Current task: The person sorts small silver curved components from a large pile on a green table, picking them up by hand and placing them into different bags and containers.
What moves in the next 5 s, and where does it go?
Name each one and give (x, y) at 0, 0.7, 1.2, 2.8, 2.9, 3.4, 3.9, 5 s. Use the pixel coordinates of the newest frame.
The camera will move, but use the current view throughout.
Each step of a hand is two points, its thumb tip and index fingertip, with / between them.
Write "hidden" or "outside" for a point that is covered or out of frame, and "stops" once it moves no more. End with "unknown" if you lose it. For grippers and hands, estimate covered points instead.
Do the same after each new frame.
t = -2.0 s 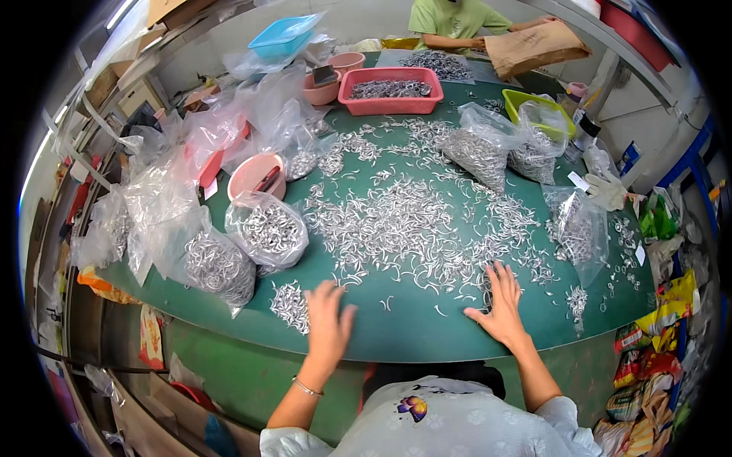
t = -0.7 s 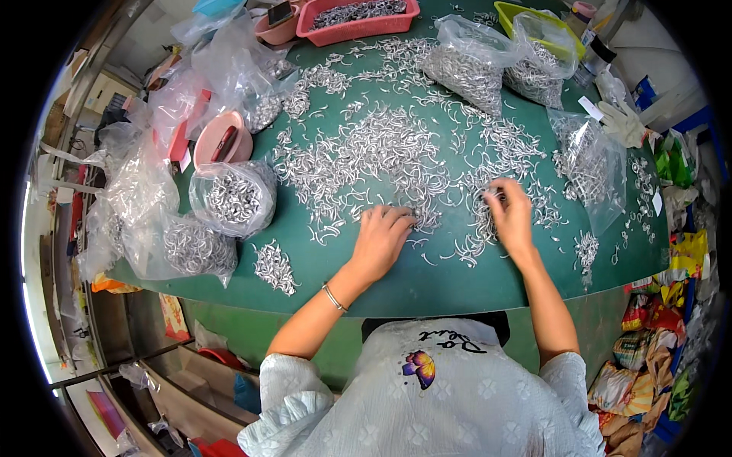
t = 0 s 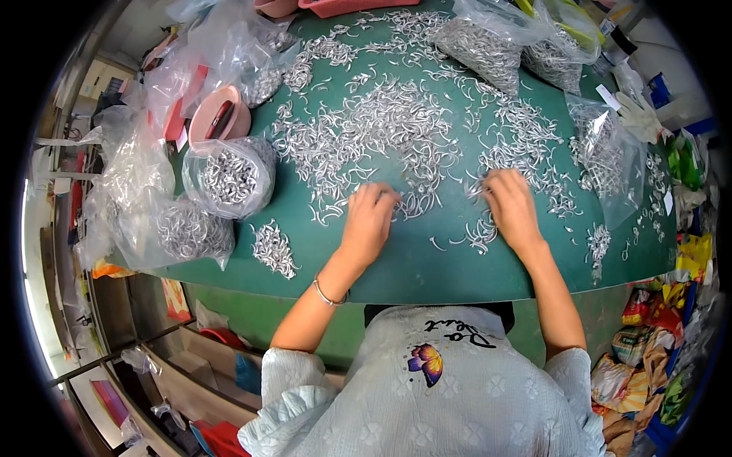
handful of small silver components: hidden hidden hidden (404, 237) (403, 242) (406, 254) (410, 252) (429, 272)
left hand: (392, 206)/(397, 198) (372, 176)/(376, 157) (404, 192)/(406, 182) (400, 241)/(413, 213) (402, 244)/(414, 216) (405, 257)/(418, 228) (409, 257)/(423, 228) (431, 269)/(443, 246)
right hand: (483, 194)/(485, 185) (438, 188)/(447, 184) (457, 188)/(458, 182) (427, 179)/(430, 176) (425, 177)/(427, 175) (436, 172)/(438, 168) (445, 171)/(447, 171) (474, 195)/(474, 188)

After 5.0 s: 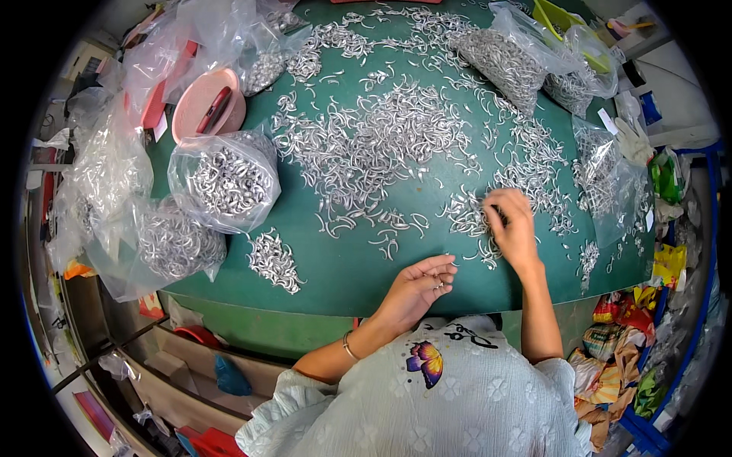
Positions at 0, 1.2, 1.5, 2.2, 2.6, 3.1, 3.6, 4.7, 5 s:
handful of small silver components: (438, 283) (427, 270) (426, 275) (424, 288) (426, 279) (426, 284) (429, 282) (409, 278) (403, 277)
left hand: (440, 280)/(452, 258) (421, 250)/(438, 238) (411, 260)/(432, 252) (424, 273)/(434, 258) (422, 261)/(434, 249) (428, 271)/(439, 254) (429, 271)/(441, 256) (409, 272)/(424, 263) (395, 261)/(408, 249)
right hand: (485, 209)/(487, 202) (430, 191)/(434, 183) (416, 216)/(413, 206) (444, 206)/(443, 201) (448, 226)/(449, 219) (451, 217)/(454, 213) (443, 220)/(450, 217) (382, 211)/(383, 202) (396, 233)/(400, 227)

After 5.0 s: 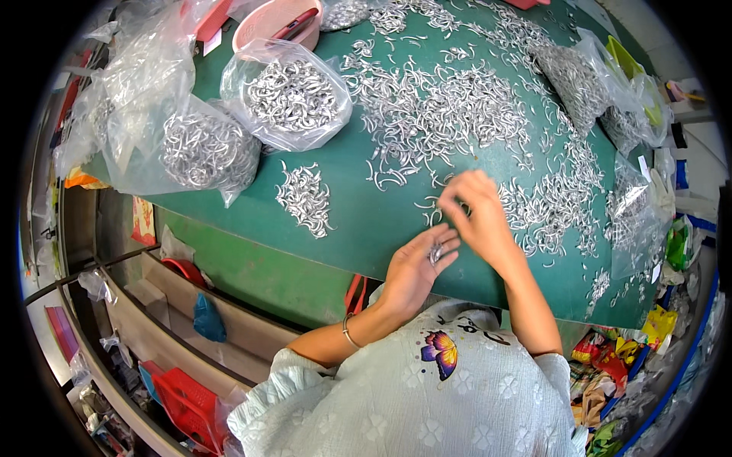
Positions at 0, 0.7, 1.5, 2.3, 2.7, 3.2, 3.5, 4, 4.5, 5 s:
handful of small silver components: (435, 252) (426, 255) (428, 257) (429, 247) (429, 253) (429, 252) (434, 253) (430, 254) (418, 240) (436, 239)
left hand: (432, 233)/(446, 226) (429, 243)/(439, 221) (427, 234)/(442, 227) (428, 232)/(442, 221) (429, 236)/(442, 224) (428, 237)/(441, 225) (433, 238)/(447, 225) (422, 243)/(440, 227) (397, 221)/(428, 214) (422, 219)/(452, 207)
right hand: (441, 206)/(447, 201) (452, 179)/(458, 175) (441, 167)/(441, 161) (435, 173)/(440, 167) (461, 177)/(467, 171) (465, 184)/(471, 180) (465, 181)/(470, 177) (416, 162)/(425, 160) (430, 174)/(430, 156) (447, 242)/(446, 228)

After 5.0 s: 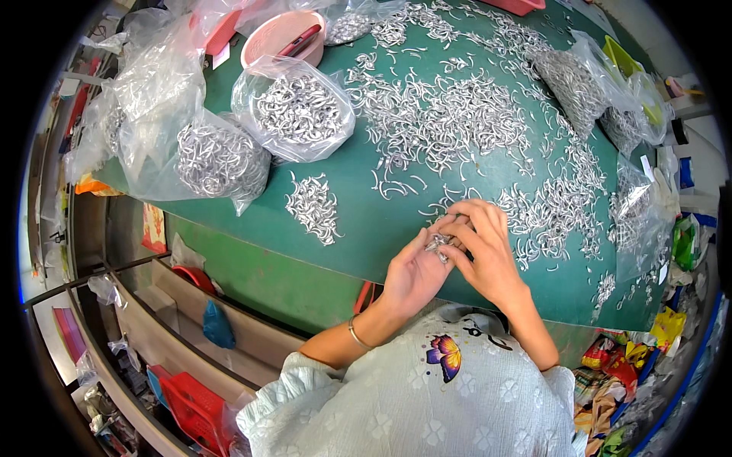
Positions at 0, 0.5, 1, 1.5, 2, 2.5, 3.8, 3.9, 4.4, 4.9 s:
handful of small silver components: (438, 246) (457, 254) (468, 282) (581, 281) hidden hidden hidden hidden hidden hidden
left hand: (423, 227)/(453, 214) (444, 240)/(464, 222) (468, 274)/(481, 247) (591, 272)/(593, 269) (574, 278)/(592, 265) (573, 283)/(578, 277) (477, 222)/(484, 194) (474, 216)/(482, 191) (471, 189)/(472, 167) (487, 221)/(494, 202)
right hand: (448, 248)/(447, 234) (536, 257)/(533, 246) (595, 294)/(595, 289) (596, 310)/(595, 302) (597, 307)/(596, 300) (589, 304)/(590, 299) (535, 205)/(550, 186) (527, 210)/(534, 194) (559, 214)/(562, 203) (558, 205)/(562, 203)

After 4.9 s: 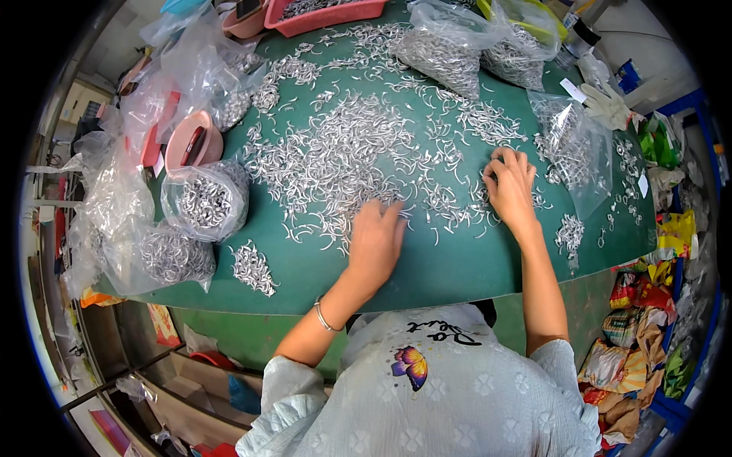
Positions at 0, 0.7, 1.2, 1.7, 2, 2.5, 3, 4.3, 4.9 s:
small silver ring piece: hidden hidden (470, 174) (557, 189) (609, 200) hidden hidden hidden hidden
left hand: (404, 224)/(402, 204) (428, 235)/(438, 223) (433, 237)/(443, 224) (434, 244)/(442, 230) (434, 243)/(440, 228) (445, 240)/(448, 216) (445, 232)/(457, 216) (452, 254)/(457, 242) (454, 243)/(460, 253)
right hand: (482, 176)/(484, 172) (426, 168)/(427, 155) (478, 183)/(470, 164) (555, 201)/(560, 185) (607, 207)/(615, 196) (471, 220)/(489, 179) (482, 175)/(485, 165) (508, 215)/(508, 207) (466, 254)/(470, 250)

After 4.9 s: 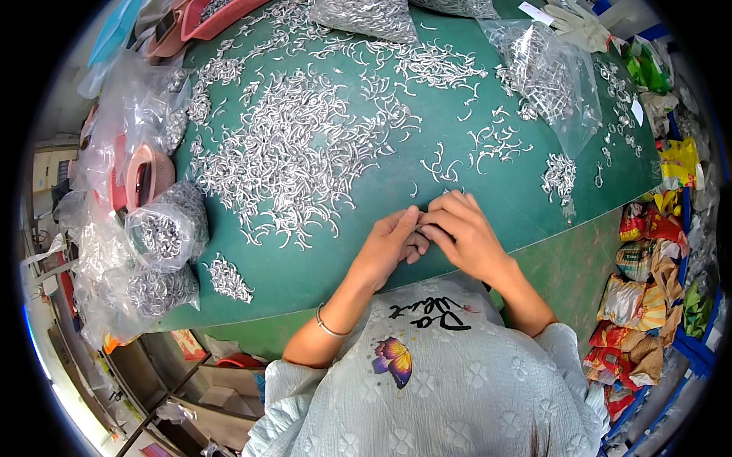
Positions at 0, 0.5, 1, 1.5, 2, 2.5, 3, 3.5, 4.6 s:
handful of small silver components: hidden (423, 226) (428, 233) (424, 240) (425, 242) (420, 234) (420, 227) (426, 231) (445, 253)
left hand: (418, 210)/(429, 219) (421, 213)/(438, 209) (425, 202)/(449, 204) (419, 215)/(442, 216) (424, 220)/(443, 212) (421, 210)/(437, 202) (417, 206)/(435, 197) (428, 204)/(443, 199) (451, 231)/(468, 227)
right hand: (433, 221)/(436, 215) (465, 188)/(469, 182) (455, 201)/(457, 192) (451, 184)/(464, 175) (446, 183)/(454, 179) (453, 209)/(457, 202) (442, 184)/(446, 176) (444, 200)/(451, 192) (454, 164)/(456, 154)

